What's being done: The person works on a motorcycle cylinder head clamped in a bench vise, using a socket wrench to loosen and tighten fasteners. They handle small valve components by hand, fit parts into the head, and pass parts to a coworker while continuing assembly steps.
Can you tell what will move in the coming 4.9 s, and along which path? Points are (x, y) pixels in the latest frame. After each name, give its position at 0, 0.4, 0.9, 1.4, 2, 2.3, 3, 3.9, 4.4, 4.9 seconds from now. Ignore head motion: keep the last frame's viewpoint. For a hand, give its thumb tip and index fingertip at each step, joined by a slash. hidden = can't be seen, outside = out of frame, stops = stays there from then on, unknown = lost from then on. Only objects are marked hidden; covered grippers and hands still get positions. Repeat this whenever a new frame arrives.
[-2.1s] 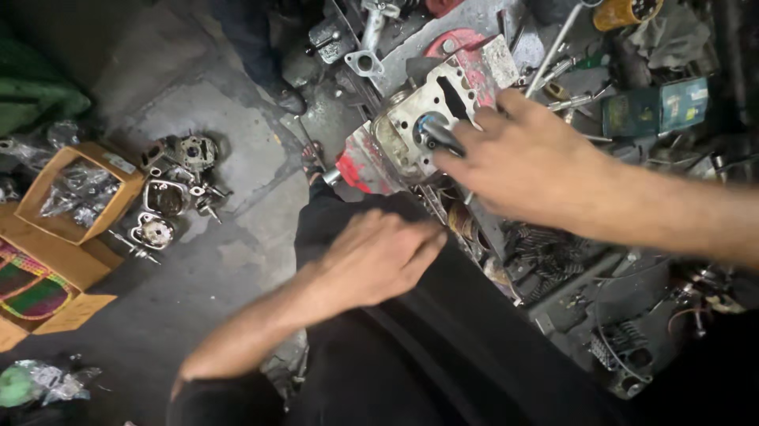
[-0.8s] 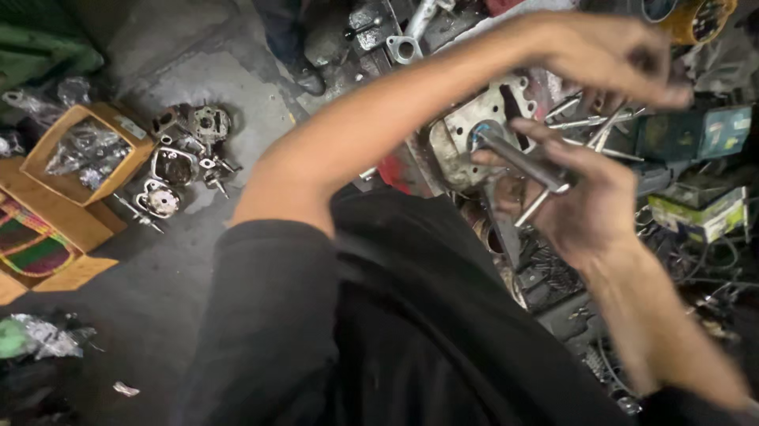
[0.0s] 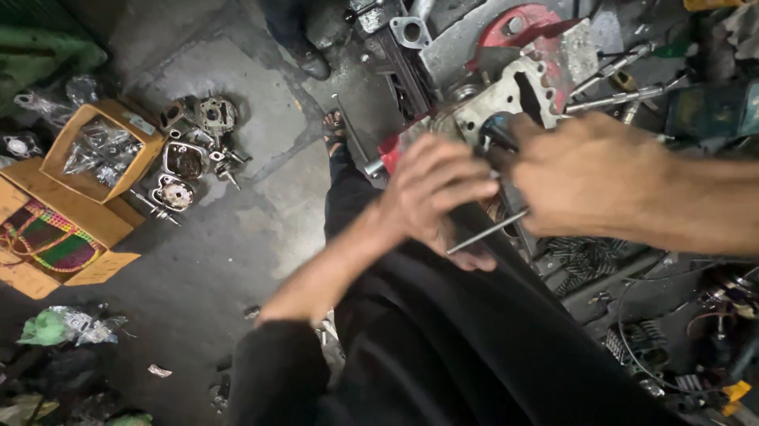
T-handle wrench with blue tip: (510, 154) (544, 152) (508, 154) (538, 155) (530, 146) (506, 156) (535, 152) (538, 168) (528, 153) (519, 169)
left hand: (491, 245)/(484, 174) (697, 139)/(667, 96) (491, 246)/(467, 246) (686, 68)/(669, 22) (498, 228)/(463, 243) (487, 260)/(489, 188) (689, 44)/(554, 82) (685, 122)/(660, 79) (525, 227)/(484, 227) (495, 263)/(506, 173)
right hand: (552, 188)/(532, 153) (561, 144)/(527, 132) (523, 183)/(494, 139) (533, 139)/(507, 128) (556, 191)/(527, 152) (541, 201)/(524, 157) (654, 152)/(704, 86) (541, 137)/(523, 138) (586, 189)/(548, 151) (540, 215)/(539, 181)

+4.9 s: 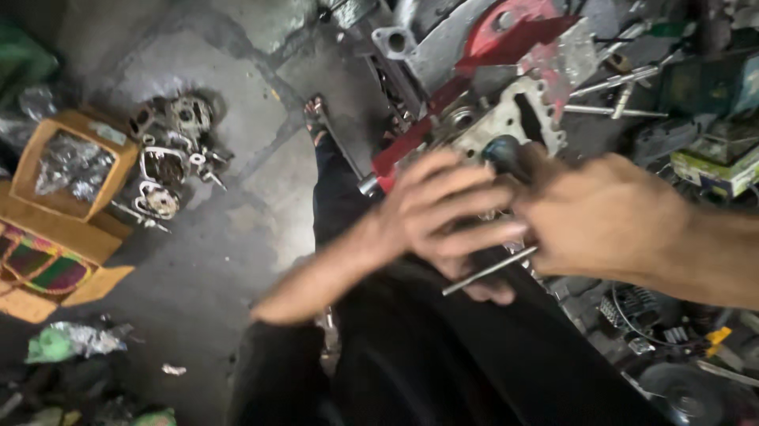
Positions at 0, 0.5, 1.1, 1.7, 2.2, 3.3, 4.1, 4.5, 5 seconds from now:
T-handle wrench with blue tip: (522, 189) (545, 186) (512, 173) (549, 187) hidden (533, 217) (529, 211) (515, 180) (507, 184)
left hand: (506, 290)/(514, 211) outside/(682, 62) (507, 276)/(506, 226) (607, 211)/(596, 190) (449, 49)/(449, 53) (375, 212)/(405, 129) (440, 192)/(443, 182) (506, 281)/(518, 269) (514, 266)/(508, 203)
right hand: (544, 226)/(539, 188) (646, 181)/(628, 136) (540, 218)/(517, 181) (592, 178)/(547, 168) (643, 316)/(613, 288) (527, 210)/(548, 209) (543, 225)/(525, 195) (539, 204)/(516, 185) (519, 219)/(497, 183)

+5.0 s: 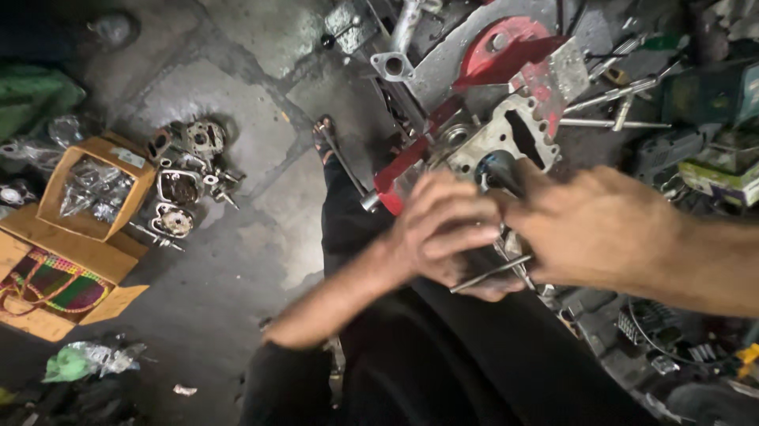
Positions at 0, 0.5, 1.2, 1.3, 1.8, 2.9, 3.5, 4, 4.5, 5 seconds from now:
T-handle wrench with blue tip: (512, 195) (540, 200) (515, 199) (527, 241) (540, 197) (551, 190) (511, 190) (572, 206) (600, 218) (621, 227)
left hand: (521, 280)/(511, 216) (719, 142)/(619, 113) (509, 302)/(508, 226) (555, 261)/(582, 154) (684, 166)/(557, 162) (730, 152)/(653, 120) (497, 310)/(497, 236) (639, 218)/(626, 191) (536, 71)/(535, 58) (451, 188)/(457, 116)
right hand: (527, 230)/(504, 193) (620, 206)/(607, 147) (551, 245)/(517, 197) (528, 237)/(514, 201) (636, 206)/(670, 148) (600, 177)/(567, 153) (529, 208)/(526, 192) (577, 177)/(545, 179) (657, 336)/(649, 306) (577, 228)/(588, 226)

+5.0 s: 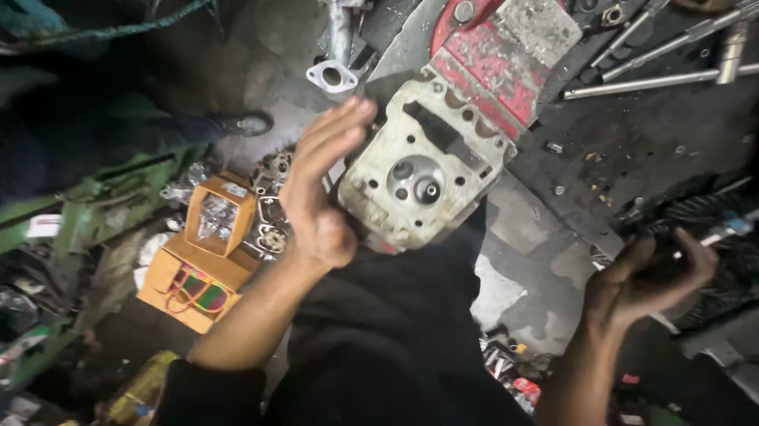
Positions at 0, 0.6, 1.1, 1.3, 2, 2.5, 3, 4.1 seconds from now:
T-handle wrench with blue tip: (702, 243) (670, 208) (647, 184) (675, 175) stops
black striped rag: (706, 225) (706, 225) (706, 225) (735, 246) (622, 269) (451, 239) (464, 193) (678, 258)
left hand: (328, 218)/(354, 129) (291, 318)/(339, 184) (316, 205)/(345, 123) (312, 184)/(334, 107) (300, 151)/(314, 87) (281, 168)/(304, 106) (292, 160)/(313, 111) (295, 132)/(300, 108)
right hand: (657, 242)/(681, 237) (641, 217)/(665, 220) (566, 219)/(651, 187) (628, 259)/(692, 234) (619, 260)/(687, 247) (447, 198)/(442, 178) (439, 163)/(429, 134) unknown

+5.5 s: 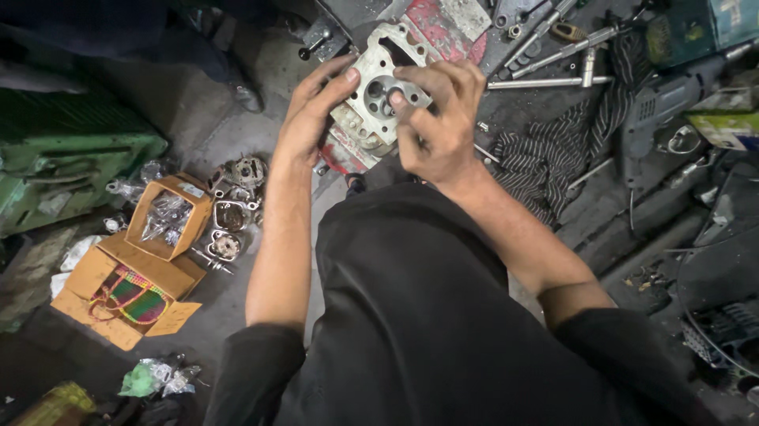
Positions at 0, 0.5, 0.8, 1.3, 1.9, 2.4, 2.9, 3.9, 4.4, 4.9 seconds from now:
black striped rag: (551, 154) (551, 154) (551, 154) (551, 154) (551, 154) (551, 154) (551, 154) (556, 167) (568, 148) (552, 150)
small engine valve: (395, 99) (383, 94) (383, 98) (381, 95) (375, 90) (371, 86) outside (625, 170) (605, 146) (615, 231)
left hand: (353, 78)/(359, 60) (356, 77)/(350, 48) (355, 79)/(330, 38) (356, 79)/(328, 36) (355, 78)/(333, 40) (353, 81)/(344, 46) (342, 71)/(322, 25) (606, 127)/(588, 119) (576, 139)/(571, 119) (580, 120)/(598, 95)
right hand: (405, 114)/(398, 107) (382, 119)/(385, 100) (381, 125)/(384, 101) (381, 131)/(379, 97) (421, 134)/(427, 97) (382, 121)/(373, 84) outside (626, 181)/(628, 173) (618, 158)/(616, 146) (611, 224)/(613, 225)

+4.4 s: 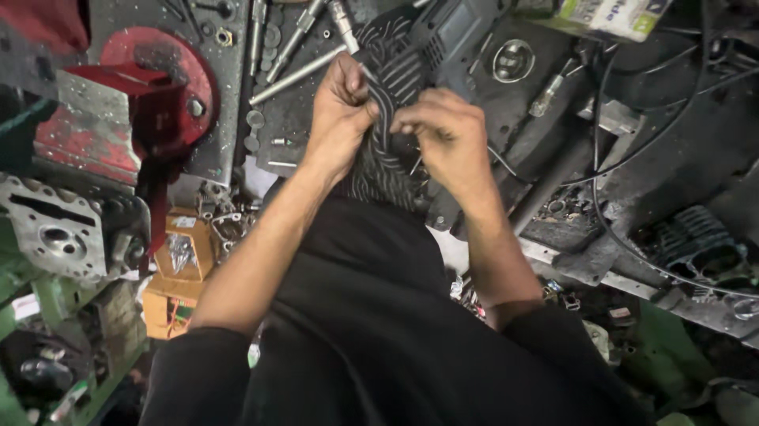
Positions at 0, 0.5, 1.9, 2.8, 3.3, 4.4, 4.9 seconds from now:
black striped rag: (385, 118) (357, 139) (298, 141) stops
small engine valve: (395, 122) (438, 219) (92, 334) (104, 315) (116, 307) (68, 266) (132, 292)
white plastic squeeze bottle: hidden hidden hidden (86, 146) (16, 21) outside outside
left hand: (385, 107)/(358, 93) (364, 94)/(360, 58) (87, 339)/(99, 321) (105, 313)/(108, 301) (114, 301)/(116, 291) (87, 275)/(100, 255) (118, 291)/(137, 266)
right hand: (422, 125)/(401, 120) (428, 214)/(436, 211) unknown

